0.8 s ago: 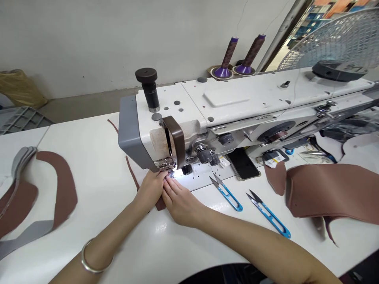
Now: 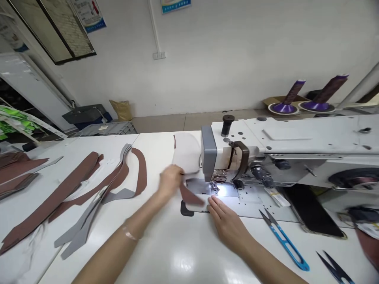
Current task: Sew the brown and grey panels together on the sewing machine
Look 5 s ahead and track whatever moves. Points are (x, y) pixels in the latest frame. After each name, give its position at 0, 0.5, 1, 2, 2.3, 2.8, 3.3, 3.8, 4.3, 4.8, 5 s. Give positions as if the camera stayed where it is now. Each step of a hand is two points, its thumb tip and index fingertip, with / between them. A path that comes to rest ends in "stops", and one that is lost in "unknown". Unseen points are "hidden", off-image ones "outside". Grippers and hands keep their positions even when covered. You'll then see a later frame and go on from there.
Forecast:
large brown and grey panel: (186, 162) (168, 194) (147, 231) (153, 236) (173, 251) (188, 252) (202, 249) (209, 249) (209, 249) (209, 252) (211, 254)
curved brown and grey piece: hidden hidden hidden (81, 155) (148, 198) (155, 200) (162, 200) (167, 199) stops
right hand: (216, 213)/(207, 206) (212, 216)/(203, 205) (178, 211)/(178, 208) (186, 212)/(178, 204) (192, 237)/(188, 227) (204, 245)/(200, 234) (212, 221)/(211, 215) (218, 222)/(216, 215) (219, 222)/(217, 216) (220, 219)/(218, 212) (222, 221)/(219, 215)

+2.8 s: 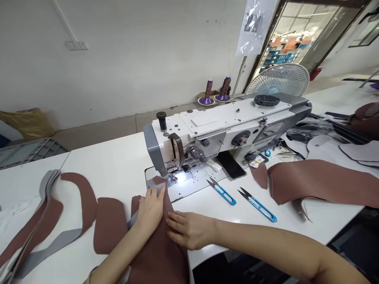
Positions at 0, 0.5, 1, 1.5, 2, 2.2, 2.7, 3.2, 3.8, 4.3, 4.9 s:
large brown and grey panel: (161, 252) (173, 240) (179, 236) (179, 236) (179, 238) (181, 240) (179, 242) (176, 244) (171, 251) (166, 245) (170, 250)
curved brown and grey piece: (111, 225) (122, 219) (128, 215) (130, 214) (132, 213) (130, 216) (130, 210) (131, 215) (136, 225) (134, 223) (167, 198)
left hand: (154, 200)/(162, 186) (166, 193)/(170, 183) (170, 192)/(174, 182) (170, 191)/(174, 181) (173, 189)/(174, 184) (166, 200)/(171, 189) (168, 209)/(175, 194) (173, 197)/(174, 187) (171, 206)/(174, 194) (175, 196)/(176, 185) (167, 219)/(175, 202)
right hand: (174, 236)/(168, 229) (177, 210)/(175, 205) (181, 208)/(179, 203) (182, 207)/(180, 203) (183, 204)/(180, 200) (184, 205)/(182, 201) (184, 210)/(181, 203) (184, 214)/(179, 205) (185, 219)/(180, 208) (180, 208)/(176, 200) (184, 233)/(181, 222)

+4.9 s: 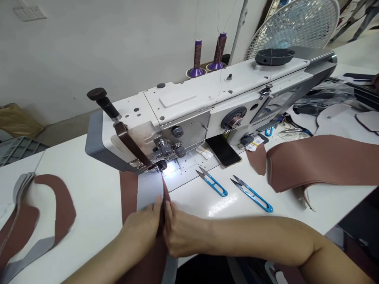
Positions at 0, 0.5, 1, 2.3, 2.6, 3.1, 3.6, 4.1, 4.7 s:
large brown and grey panel: (148, 256) (149, 251) (146, 246) (135, 241) (126, 207) (125, 202) (127, 196) (127, 191) (127, 189)
curved brown and grey piece: (147, 197) (149, 191) (144, 186) (141, 182) (143, 182) (142, 180) (144, 179) (145, 178) (154, 174)
left hand: (146, 221)/(158, 199) (156, 207)/(161, 189) (153, 195)/(157, 180) (154, 187)/(161, 178) (153, 196)/(159, 185) (153, 190)/(158, 179) (154, 192)/(159, 183) (155, 188)/(161, 183) (155, 184)/(160, 181)
right hand: (166, 234)/(163, 222) (165, 221)/(161, 209) (165, 217)/(161, 206) (163, 203)/(160, 196) (166, 213)/(163, 205) (164, 205)/(161, 197) (164, 201)/(159, 193) (165, 204)/(160, 195) (165, 200)/(160, 192)

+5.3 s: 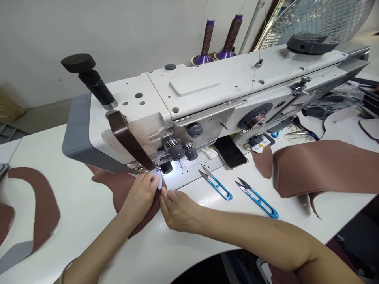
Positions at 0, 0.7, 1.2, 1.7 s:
large brown and grey panel: (118, 188) (112, 181) (96, 174) (91, 170)
curved brown and grey piece: (158, 181) (157, 178) (152, 176) (150, 176)
left hand: (156, 185)/(161, 182) (153, 182)/(157, 180) (150, 178)/(155, 174) unknown
right hand: (166, 203)/(161, 196) (163, 200)/(156, 192) (162, 199)/(153, 187) (164, 200)/(154, 189)

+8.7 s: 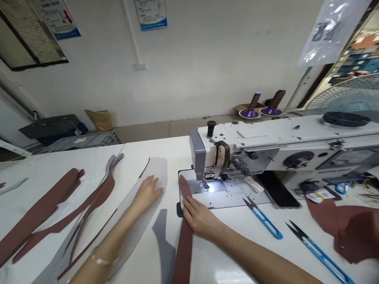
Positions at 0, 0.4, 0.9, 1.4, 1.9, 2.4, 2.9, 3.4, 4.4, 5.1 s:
grey panel with brown trim: (127, 221) (143, 208) (153, 215) (157, 219) (164, 215) (162, 216) (161, 217) (162, 216) (184, 227) (183, 226)
long brown strip: (185, 241) (185, 236) (189, 247) (199, 247) (201, 242) (200, 243) (202, 249) (200, 249) (205, 252) (203, 247)
left hand: (158, 190)/(156, 182) (164, 177)/(169, 172) (188, 200)/(195, 192) (197, 200)/(200, 193) (200, 198)/(204, 189) (201, 198)/(205, 189) (201, 199)/(205, 190) (202, 200)/(206, 193) (203, 202)/(207, 192) (202, 204)/(205, 192)
right hand: (189, 214)/(183, 208) (189, 216)/(185, 207) (190, 229)/(186, 218) (203, 223)/(199, 213) (205, 221)/(202, 212) (205, 221)/(201, 213) (207, 223)/(203, 214) (204, 223)/(200, 215) (207, 222)/(204, 213) (205, 221)/(203, 212)

